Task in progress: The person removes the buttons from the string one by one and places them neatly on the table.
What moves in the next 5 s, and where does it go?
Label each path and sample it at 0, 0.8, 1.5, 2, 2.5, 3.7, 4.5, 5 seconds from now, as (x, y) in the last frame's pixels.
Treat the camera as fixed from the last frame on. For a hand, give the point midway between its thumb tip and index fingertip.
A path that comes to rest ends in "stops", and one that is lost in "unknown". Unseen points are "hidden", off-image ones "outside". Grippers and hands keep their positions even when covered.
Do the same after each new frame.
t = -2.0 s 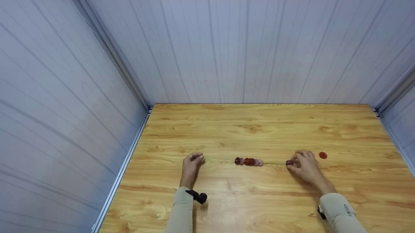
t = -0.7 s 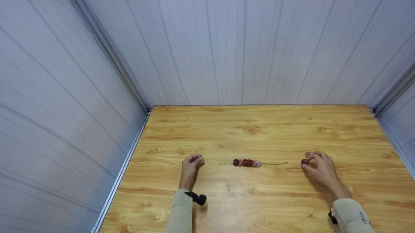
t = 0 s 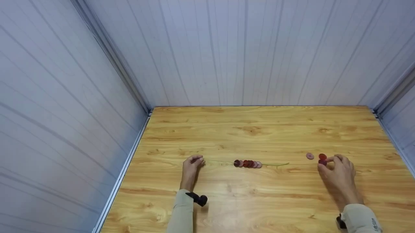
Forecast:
right hand: (320, 162) (324, 167) (325, 167) (325, 166) (324, 166) (296, 153) (270, 158) (260, 161)

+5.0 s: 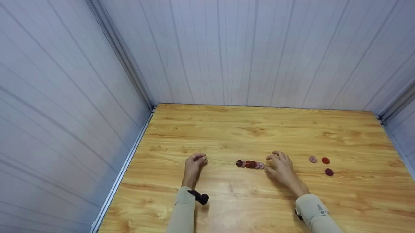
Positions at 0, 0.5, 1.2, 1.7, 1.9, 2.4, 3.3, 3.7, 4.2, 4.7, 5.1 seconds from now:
pink button: (261, 166) (261, 166) (261, 166) (264, 166) (265, 166) (269, 166) (277, 166) (282, 166) (285, 167) (290, 167) (294, 167)
right hand: (263, 162) (258, 164) (258, 164) (261, 165) (262, 165) (266, 165) (275, 165) (279, 164) (282, 165) (287, 165) (291, 165)

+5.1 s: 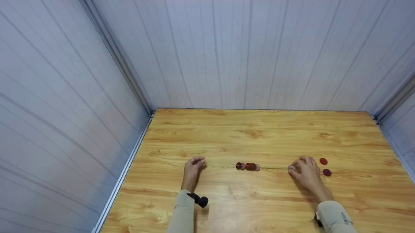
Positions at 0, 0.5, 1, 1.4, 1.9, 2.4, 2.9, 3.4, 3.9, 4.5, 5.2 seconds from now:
pink button: (292, 168) (299, 167) (308, 167) (312, 169) stops
right hand: (289, 166) (296, 166) (306, 164) (310, 167) (310, 167) (311, 168) (309, 165) (298, 160) (285, 158) (270, 160) (257, 165)

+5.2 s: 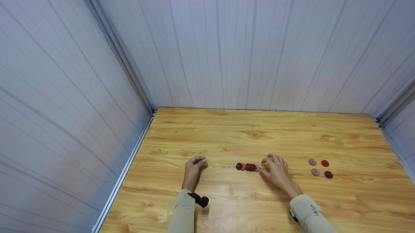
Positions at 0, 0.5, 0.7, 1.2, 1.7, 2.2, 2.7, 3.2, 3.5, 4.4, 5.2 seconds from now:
pink button: (257, 168) (257, 168) (257, 168) (257, 168) (259, 169) (262, 169) (269, 170) (277, 171) (280, 172) (288, 173) (298, 174)
right hand: (258, 165) (254, 166) (254, 166) (255, 168) (257, 168) (261, 169) (267, 169) (275, 170) (278, 171) (286, 173) (296, 173)

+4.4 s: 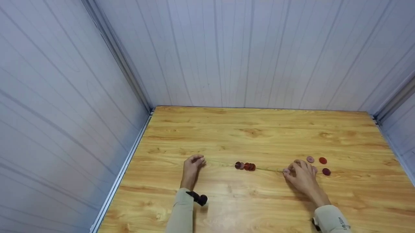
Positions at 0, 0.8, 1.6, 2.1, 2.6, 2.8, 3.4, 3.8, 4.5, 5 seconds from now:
pink button: (286, 171) (296, 172) (315, 174) (327, 179) (329, 183) stops
right hand: (284, 171) (294, 171) (313, 173) (325, 178) (327, 180) (328, 179) (329, 177) (329, 177) (328, 176) (316, 165)

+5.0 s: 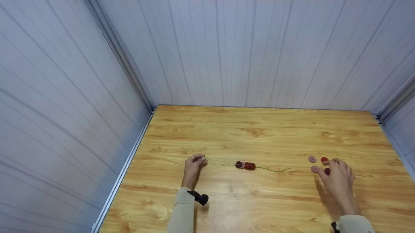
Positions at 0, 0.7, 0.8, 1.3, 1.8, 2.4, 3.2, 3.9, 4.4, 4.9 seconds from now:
red button: (252, 166) (252, 166) (252, 166) (252, 166) (252, 166) (253, 166) (257, 166) (263, 166) (267, 167) (273, 167)
right hand: (318, 165) (288, 161) (283, 161) (266, 163) (255, 164) (250, 166) (254, 166) (260, 167) (264, 167) (270, 168)

